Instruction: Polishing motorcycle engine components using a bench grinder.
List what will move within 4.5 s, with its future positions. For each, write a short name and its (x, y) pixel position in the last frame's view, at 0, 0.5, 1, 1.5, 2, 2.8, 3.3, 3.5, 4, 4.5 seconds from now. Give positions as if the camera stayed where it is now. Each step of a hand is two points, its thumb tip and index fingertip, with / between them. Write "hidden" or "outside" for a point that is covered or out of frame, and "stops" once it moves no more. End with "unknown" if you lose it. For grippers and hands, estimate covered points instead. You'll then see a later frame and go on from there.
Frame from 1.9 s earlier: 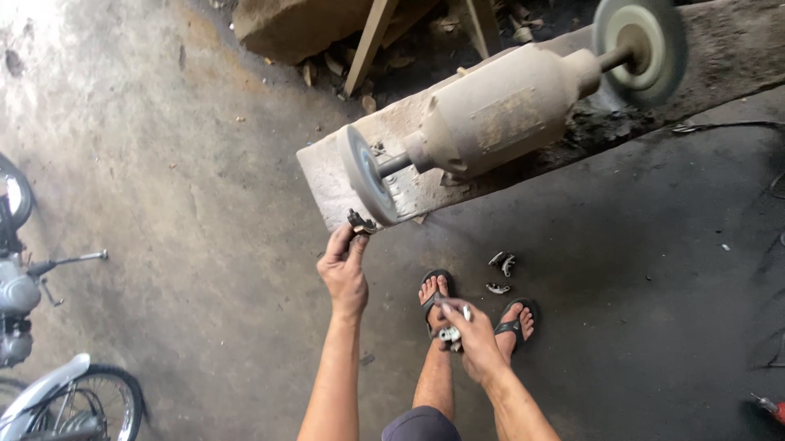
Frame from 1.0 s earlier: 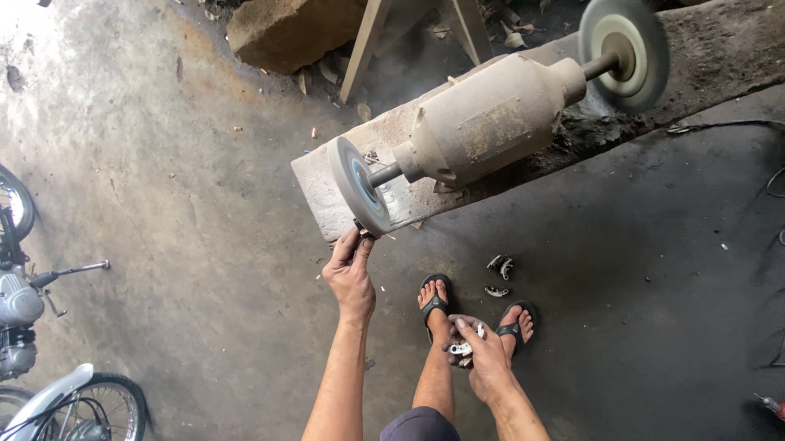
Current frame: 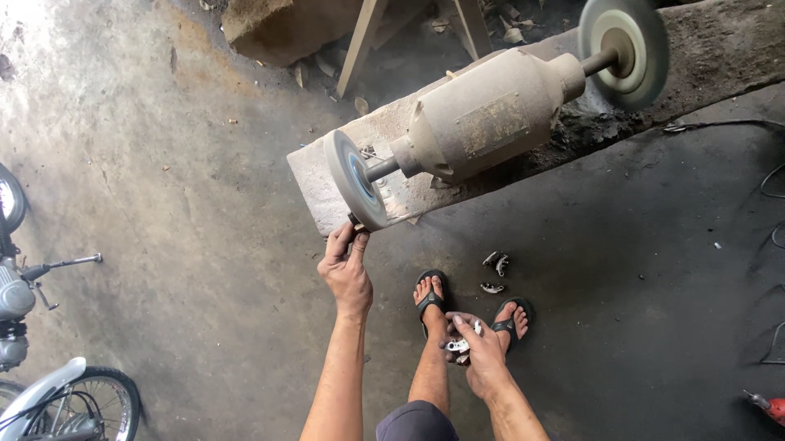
curved metal clutch shoe: (358, 223) (361, 228) (398, 296) (404, 306) (369, 254) (363, 225) (361, 224) (359, 225) (360, 226) (367, 236)
handful of metal clutch shoes: (461, 343) (458, 345) (448, 329) (431, 322) (413, 298) (480, 361) (477, 360) stops
left hand: (364, 235)/(357, 221) (368, 241)/(360, 227) (390, 307)/(392, 293) (404, 317)/(392, 293) (368, 266)/(362, 249) (367, 234)/(360, 218) (367, 235)/(357, 217) (366, 234)/(356, 217) (368, 236)/(357, 218) (374, 247)/(365, 231)
right hand: (460, 318)/(450, 318) (456, 319)/(446, 320) (432, 311)/(428, 306) (425, 295)/(413, 300) (410, 271)/(394, 278) (479, 336)/(467, 338) (476, 332)/(464, 335) stops

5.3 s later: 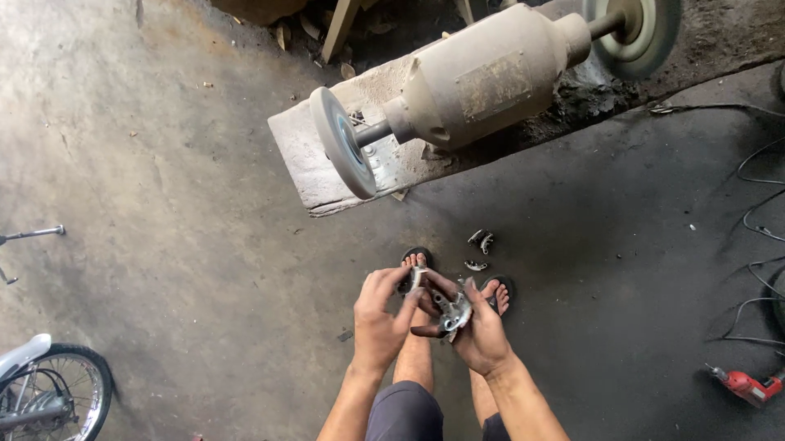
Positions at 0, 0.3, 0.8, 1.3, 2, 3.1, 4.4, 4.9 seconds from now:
curved metal clutch shoe: (413, 279) (432, 284) (444, 285) hidden hidden hidden hidden hidden
curved metal clutch shoe: hidden hidden (438, 318) (402, 314) (351, 216) (347, 196) (351, 205) (394, 267)
handful of metal clutch shoes: (453, 312) (451, 307) (459, 280) (430, 322) (400, 279) (432, 310) (432, 311) (447, 296)
left hand: (417, 291)/(410, 269) (427, 304)/(423, 274) (443, 327)/(433, 309) (407, 321)/(404, 300) (341, 231)/(339, 217) (348, 205)/(341, 192) (351, 213)/(346, 199) (374, 272)/(375, 258)
right hand: (471, 281)/(429, 274) (473, 277)/(433, 263) (477, 275)/(449, 270) (430, 294)/(418, 296) (400, 247)/(384, 257) (439, 279)/(421, 285) (438, 280)/(421, 287) (433, 283)/(427, 279)

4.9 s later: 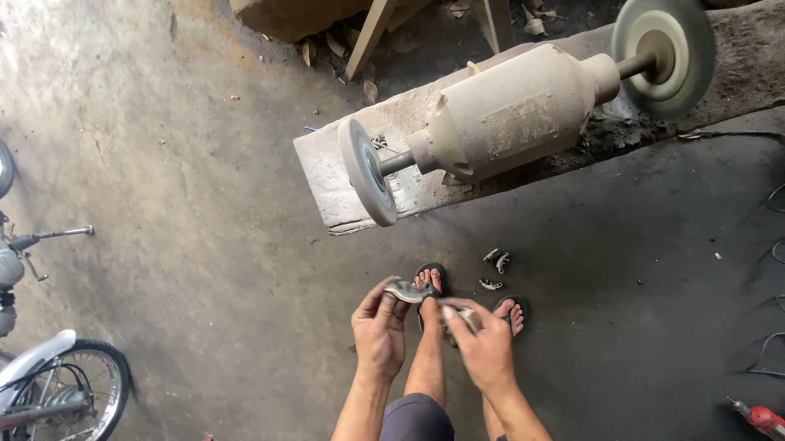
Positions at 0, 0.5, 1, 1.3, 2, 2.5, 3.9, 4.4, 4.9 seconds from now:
curved metal clutch shoe: (410, 292) (403, 292) (367, 234) (365, 222) (406, 250) (403, 227) (397, 231) (387, 232) (382, 235)
handful of metal clutch shoes: (461, 323) (431, 320) (433, 307) (440, 328) (421, 281) (413, 260) (405, 258) (398, 259) (395, 257)
left hand: (389, 296)/(391, 281) (398, 308)/(385, 279) (364, 249)/(360, 232) (370, 234)/(363, 216) (396, 263)/(399, 255) (393, 238)/(398, 235) (384, 237)/(392, 232) (375, 243)/(384, 238) (370, 245)/(381, 237)
right hand: (447, 310)/(441, 305) (424, 293)/(413, 294) (436, 276)/(422, 280) (443, 296)/(433, 302) (418, 258)/(413, 253) (411, 235)/(409, 236) (402, 235)/(402, 236) (392, 239)/(393, 242) (388, 241)/(388, 243)

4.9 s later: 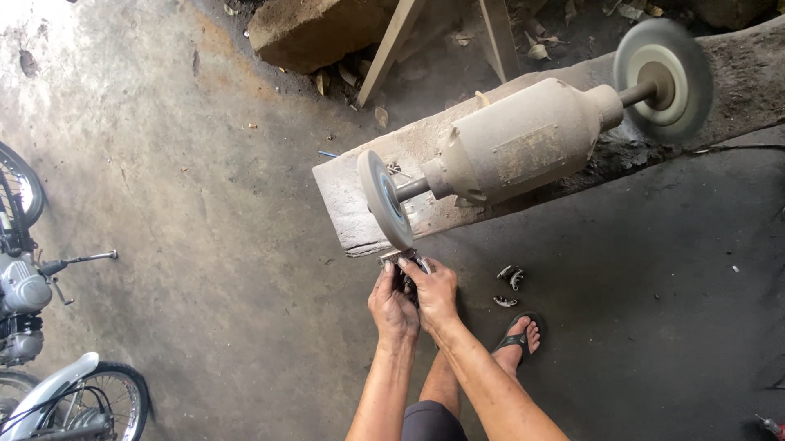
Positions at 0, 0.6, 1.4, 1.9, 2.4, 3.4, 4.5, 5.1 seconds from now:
curved metal clutch shoe: (397, 256) (418, 246) (432, 306) (376, 264) (378, 239) (380, 239) (419, 330) hidden
handful of metal clutch shoes: (411, 278) (427, 278) (456, 334) (455, 344) (490, 370) (484, 369) (479, 346) (544, 367)
left hand: (386, 266)/(396, 259) (405, 258)/(412, 251) (427, 316)/(425, 298) (381, 276)/(376, 263) (383, 252)/(378, 236) (384, 252)/(379, 236) (401, 334)/(409, 320) (502, 266)/(494, 259)
right hand: (403, 262)/(404, 264) (423, 253)/(422, 254) (446, 316)/(442, 308) (460, 315)/(447, 322) (495, 342)/(481, 345) (488, 341)/(473, 344) (463, 335)/(457, 328) (551, 356)/(544, 339)

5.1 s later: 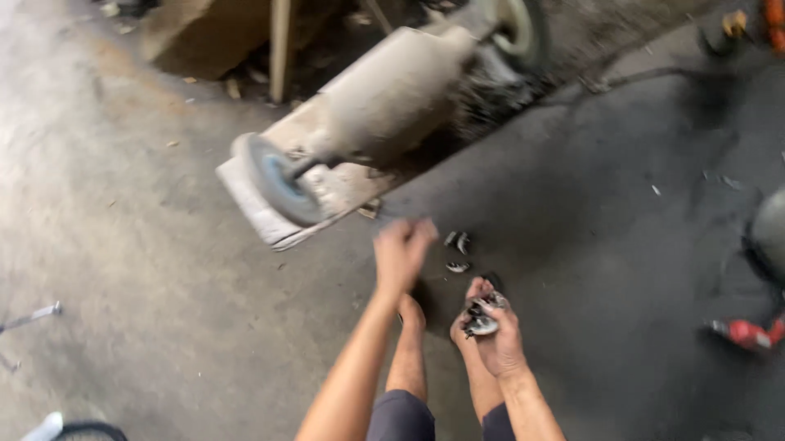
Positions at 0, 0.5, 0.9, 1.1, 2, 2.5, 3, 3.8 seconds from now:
handful of metal clutch shoes: (482, 316) (534, 359) (495, 346) (483, 350) (500, 341) outside outside outside
small pile of metal clutch shoes: (457, 250) (457, 250) (457, 250) (457, 250) (475, 277) hidden hidden hidden
left hand: (422, 227)/(416, 223) (385, 144)/(377, 140) (449, 218)/(437, 209) (453, 240)/(440, 218) (472, 284)/(474, 266) unknown
right hand: (486, 304)/(479, 290) (550, 359)/(527, 328) (496, 336)/(492, 329) (481, 339)/(480, 335) (483, 345)/(482, 340) unknown

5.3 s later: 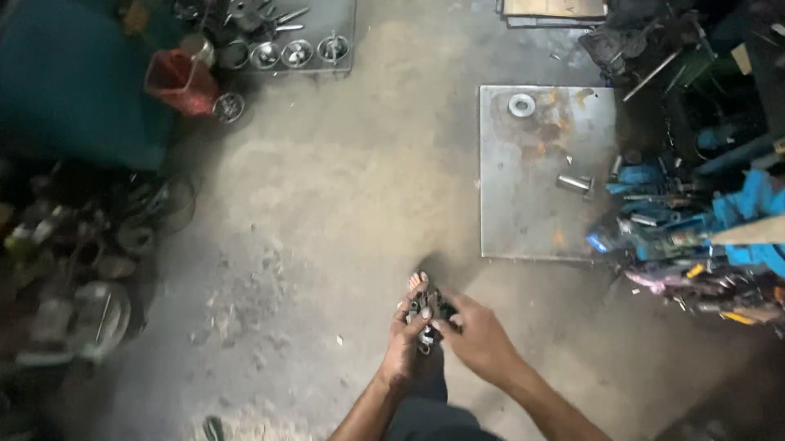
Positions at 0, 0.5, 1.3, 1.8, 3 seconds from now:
handful of metal clutch shoes: (429, 316) (465, 10) outside outside outside
left hand: (428, 313)/(426, 286) (461, 5)/(458, 10) outside outside outside
right hand: (434, 323)/(441, 288) (469, 7)/outside outside outside outside

